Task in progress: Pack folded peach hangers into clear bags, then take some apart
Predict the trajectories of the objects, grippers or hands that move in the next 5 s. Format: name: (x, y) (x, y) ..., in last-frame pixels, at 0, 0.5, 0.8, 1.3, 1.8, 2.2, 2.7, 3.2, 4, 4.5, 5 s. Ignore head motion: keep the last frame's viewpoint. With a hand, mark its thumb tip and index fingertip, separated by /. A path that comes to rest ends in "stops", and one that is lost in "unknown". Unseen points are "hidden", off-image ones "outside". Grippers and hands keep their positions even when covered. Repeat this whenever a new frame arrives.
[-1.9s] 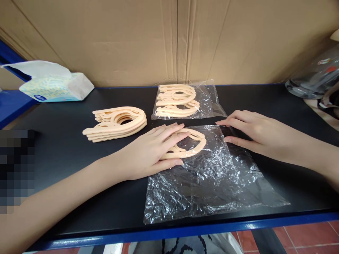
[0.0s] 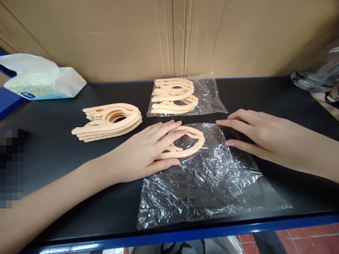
right hand: (228, 143)/(218, 124) (228, 144)/(216, 123) (227, 143)/(216, 123) (228, 144)/(216, 123) (228, 144)/(216, 124) (229, 144)/(217, 125) (229, 145)/(217, 125) (231, 147)/(218, 125) (231, 141)/(216, 124) (224, 141)/(209, 126) (225, 138)/(209, 127)

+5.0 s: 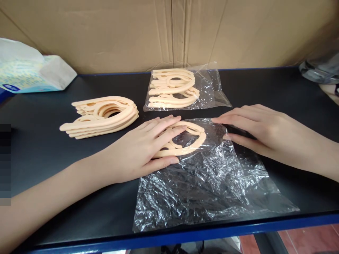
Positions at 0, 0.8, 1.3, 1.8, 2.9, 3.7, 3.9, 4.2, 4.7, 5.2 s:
right hand: (228, 135)/(211, 123) (226, 140)/(210, 126) (226, 141)/(210, 129) (228, 144)/(210, 130) (230, 148)/(210, 130) stops

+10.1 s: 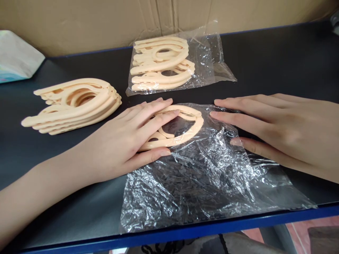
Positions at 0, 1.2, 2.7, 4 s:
clear plastic bag: (200, 170) (197, 170) (198, 168) (201, 177)
right hand: (236, 140)/(210, 118) (234, 139)/(210, 118) (224, 128)/(207, 124) (224, 133)/(216, 132)

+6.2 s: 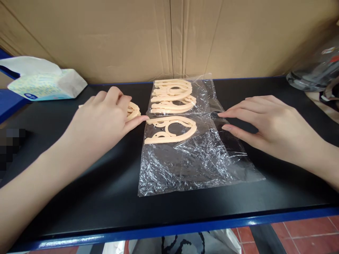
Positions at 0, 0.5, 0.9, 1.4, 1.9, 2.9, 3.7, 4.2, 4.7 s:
clear plastic bag: (193, 155) (201, 144) (204, 139) (204, 139) (204, 139) (192, 156) (193, 155) (192, 153) (192, 152)
folded peach hanger: (129, 109) (162, 161) (172, 167) (195, 150) (197, 138) (243, 117) (241, 126) (238, 132) (235, 129)
left hand: (147, 119)/(146, 104) (201, 195)/(191, 150) (215, 203)/(199, 152) (194, 167)/(199, 125) (179, 154)/(180, 119) (175, 149)/(176, 120) (177, 168)/(181, 126) (176, 162)/(181, 128) (178, 164)/(181, 128)
right hand: (226, 128)/(217, 121) (205, 173)/(205, 167) (198, 189)/(214, 190) (222, 144)/(240, 153) (219, 146)/(210, 114) (238, 128)/(228, 104) (241, 133)/(231, 119) (232, 145)/(225, 149) (223, 150)/(214, 153)

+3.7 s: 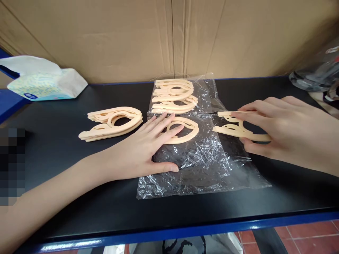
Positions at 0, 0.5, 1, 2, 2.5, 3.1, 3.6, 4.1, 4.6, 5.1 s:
folded peach hanger: (245, 127) (242, 133) (239, 130) (240, 136) (239, 136) stops
right hand: (244, 134)/(234, 120) (235, 147)/(228, 150) (226, 151)/(217, 154) (227, 151)/(212, 149) (236, 148)/(219, 146) (235, 149)/(219, 147) (227, 154)/(214, 151) unknown

